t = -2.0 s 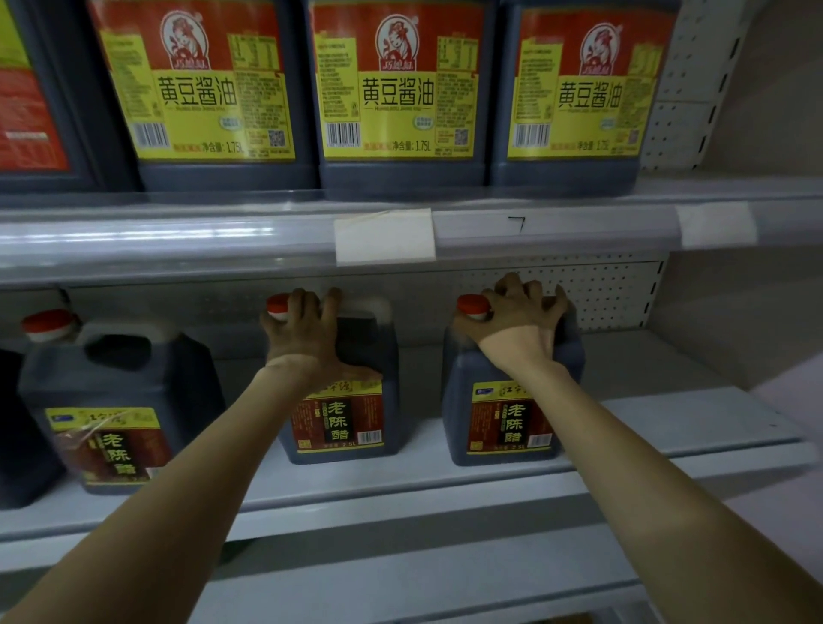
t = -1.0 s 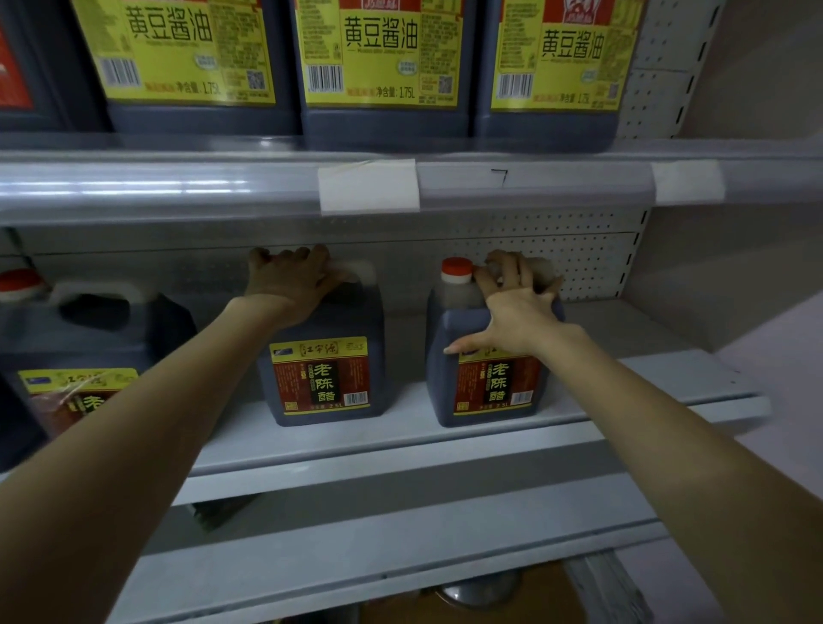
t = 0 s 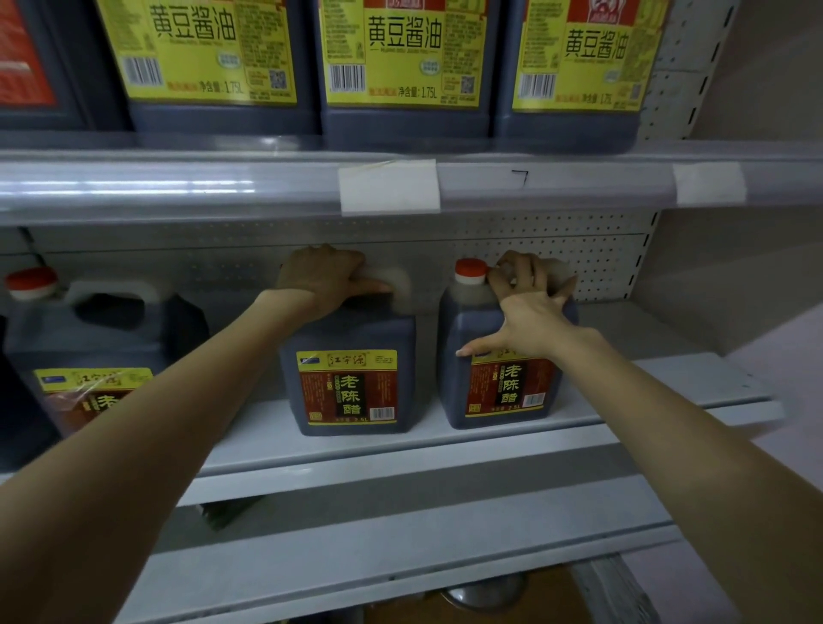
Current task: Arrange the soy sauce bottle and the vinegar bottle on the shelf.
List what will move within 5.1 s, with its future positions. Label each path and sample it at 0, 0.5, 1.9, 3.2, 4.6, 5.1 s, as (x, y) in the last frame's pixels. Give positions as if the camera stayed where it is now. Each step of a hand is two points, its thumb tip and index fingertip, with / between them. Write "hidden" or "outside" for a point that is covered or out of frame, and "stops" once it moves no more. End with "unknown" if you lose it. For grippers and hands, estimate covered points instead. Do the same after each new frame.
red-capped dark aged vinegar jug: (348, 358) (384, 364) stops
red-capped dark aged vinegar jug: (103, 364) (103, 364) (103, 364) (82, 375) (190, 373) (251, 364)
left hand: (390, 285)/(354, 279) (426, 292)/(391, 252) (356, 392)/(293, 334) (154, 396)/(135, 303) (232, 375)/(233, 297) (288, 372)/(285, 289)
right hand: (458, 350)/(485, 262) (460, 352)/(485, 263) (445, 353)/(490, 267) (267, 364)/(338, 270) (306, 382)/(360, 270) (318, 380)/(364, 269)

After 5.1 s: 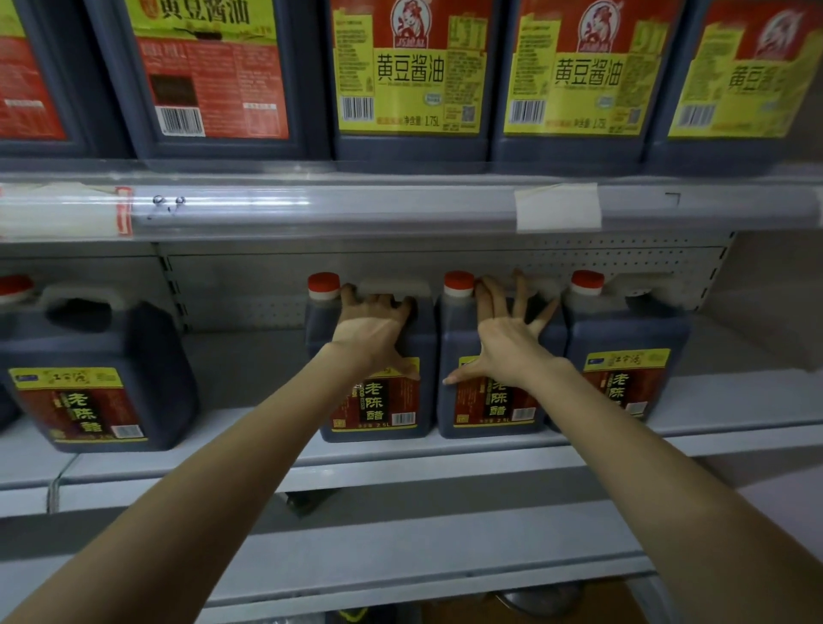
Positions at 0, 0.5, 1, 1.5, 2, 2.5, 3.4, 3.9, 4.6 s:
red-capped dark aged vinegar jug: (93, 371) (93, 371) (93, 371) (93, 371) (93, 371) (97, 372) (106, 374) (109, 376) (165, 363)
left hand: (414, 371)/(407, 295) (420, 365)/(401, 306) (433, 366)/(412, 301) (393, 452)/(389, 363) (161, 428)/(149, 352) (83, 371)/(80, 310) (150, 368)/(133, 337) (156, 375)/(146, 335) (222, 373)/(207, 324)
right hand: (443, 380)/(482, 278) (444, 377)/(481, 276) (443, 383)/(479, 283) (455, 503)/(465, 383) (246, 489)/(306, 369) (192, 388)/(263, 305) (320, 387)/(322, 269) (324, 380)/(335, 276) (325, 378)/(328, 271)

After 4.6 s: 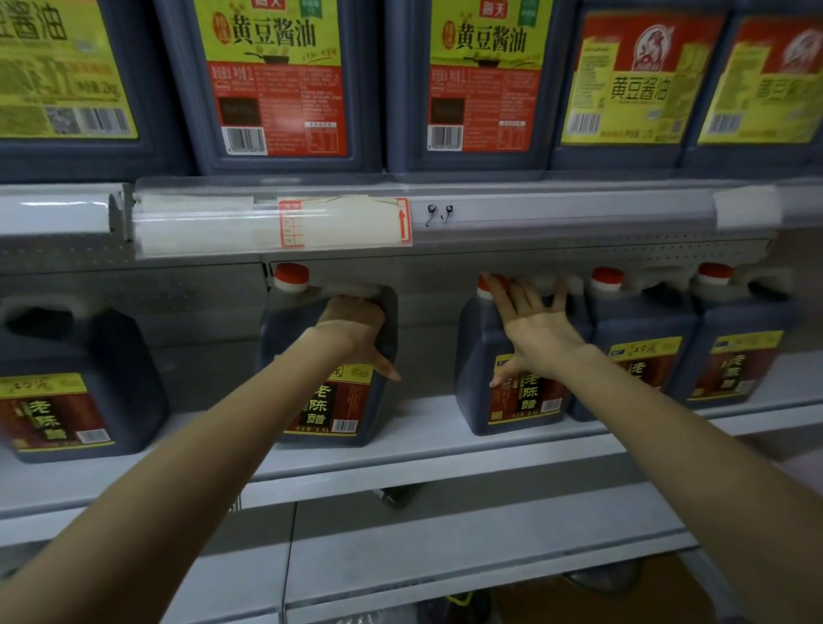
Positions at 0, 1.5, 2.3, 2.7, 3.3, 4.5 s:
red-capped dark aged vinegar jug: (327, 363) (407, 367) stops
left hand: (402, 368)/(370, 324) (465, 363)/(445, 298) (411, 371)/(352, 289) (412, 363)/(343, 286) (357, 452)/(306, 369) outside
right hand: (488, 370)/(491, 270) (490, 378)/(491, 270) (471, 372)/(483, 272) (449, 379)/(478, 289) (501, 486)/(526, 384) (87, 493)/(149, 397)

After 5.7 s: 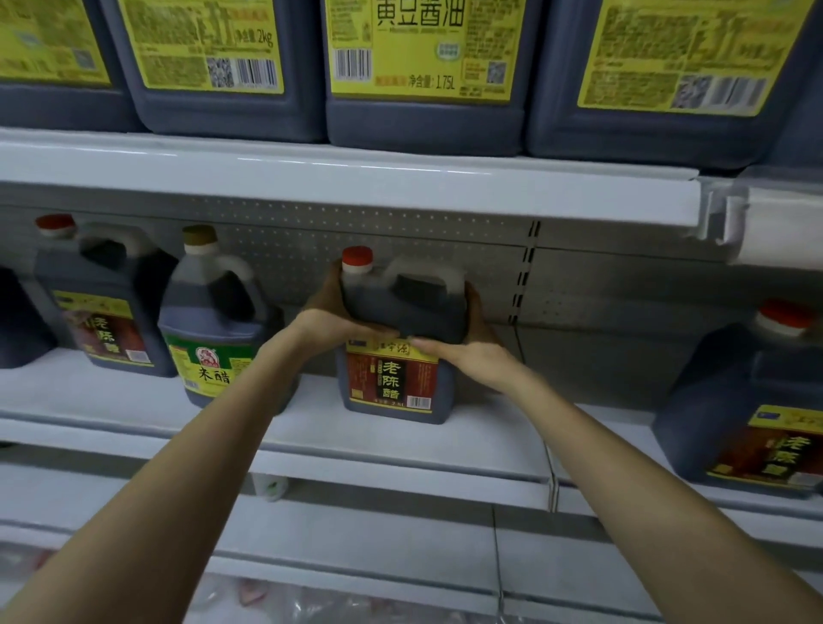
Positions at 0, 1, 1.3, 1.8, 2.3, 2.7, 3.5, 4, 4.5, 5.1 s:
red-capped dark aged vinegar jug: (400, 342) (488, 372) (486, 376) (500, 383) (582, 388) (620, 392) (622, 389) (634, 390) stops
left hand: (387, 333)/(355, 261) (477, 370)/(468, 333) (476, 372)/(467, 336) (507, 401)/(478, 346) (574, 384)/(568, 357) (616, 386)/(600, 359) (630, 390)/(581, 358) (518, 385)/(495, 307) (387, 392)/(356, 318) (281, 378)/(242, 308)
right hand: (413, 342)/(447, 292) (633, 367)/(694, 285) (679, 372)/(777, 302) (717, 399)/(768, 332) (707, 412)/(810, 324) (690, 420)/(819, 325) (692, 411)/(803, 329) (689, 416)/(768, 355) (577, 486)/(611, 363) (429, 436)/(462, 341)

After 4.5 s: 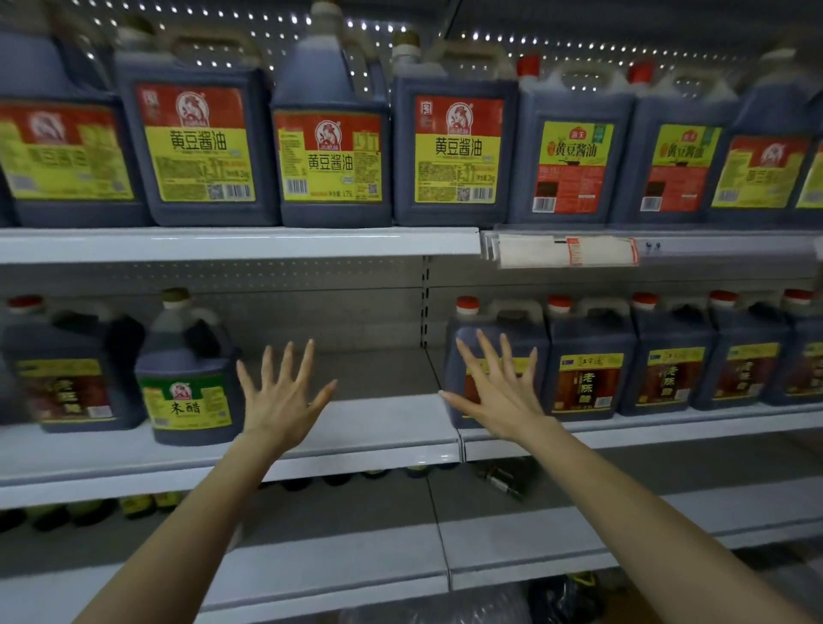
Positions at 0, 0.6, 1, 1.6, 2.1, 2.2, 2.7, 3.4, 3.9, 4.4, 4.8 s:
gold-capped rice vinegar jug with green and yellow label: (190, 376) (190, 376) (190, 376) (200, 375) (202, 376) (203, 376) (268, 374) (329, 371) (343, 370) (392, 365) (406, 364)
left hand: (333, 377)/(306, 333) (255, 382)/(222, 337) (193, 380)/(155, 328) (203, 344)/(180, 322) (202, 347)/(182, 317) (206, 349)/(188, 325) (250, 379)/(250, 362) (322, 373)/(308, 344) (337, 371)/(325, 340) (391, 370)/(376, 330) (408, 369)/(394, 332)
right hand: (447, 393)/(463, 334) (364, 394)/(378, 339) (272, 402)/(307, 338) (185, 387)/(252, 318) (175, 385)/(214, 368) (173, 382)/(217, 373) (259, 390)/(265, 364) (333, 367)/(374, 322) (408, 339)/(466, 318) (423, 360)/(463, 289) (427, 365)/(463, 299)

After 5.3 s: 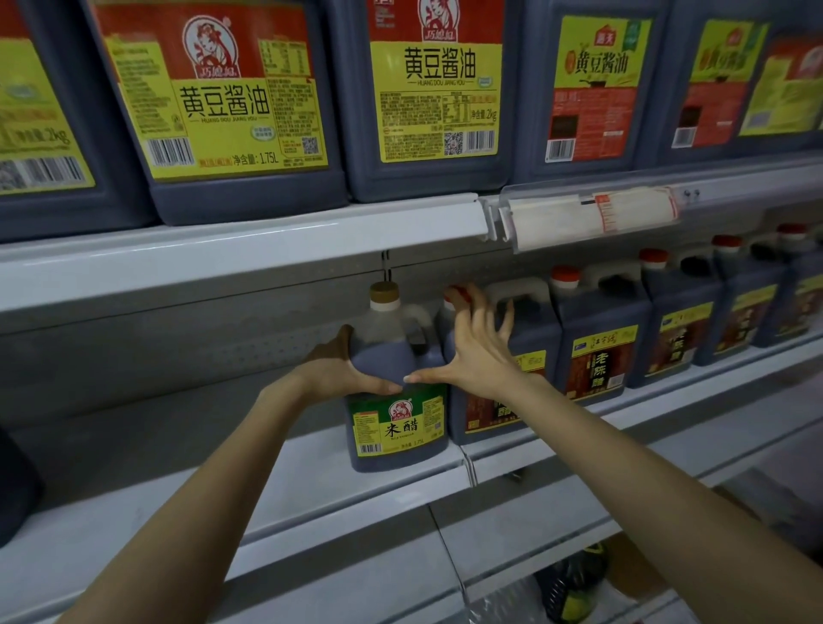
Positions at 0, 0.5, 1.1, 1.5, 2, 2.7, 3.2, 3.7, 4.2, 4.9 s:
red-capped dark aged vinegar jug: (15, 489) (15, 489) (15, 489) (15, 489) (15, 489) (15, 489) (15, 489) (4, 449) (22, 443) (60, 445)
left hand: (401, 395)/(384, 362) (410, 395)/(377, 353) (334, 413)/(291, 343) (182, 445)/(129, 380) (47, 498)/outside outside outside outside outside outside
right hand: (408, 377)/(453, 296) (409, 376)/(456, 297) (406, 375)/(454, 293) (374, 389)/(417, 315) (311, 435)/(341, 348) (217, 520)/(283, 393) outside/(83, 415) outside outside outside

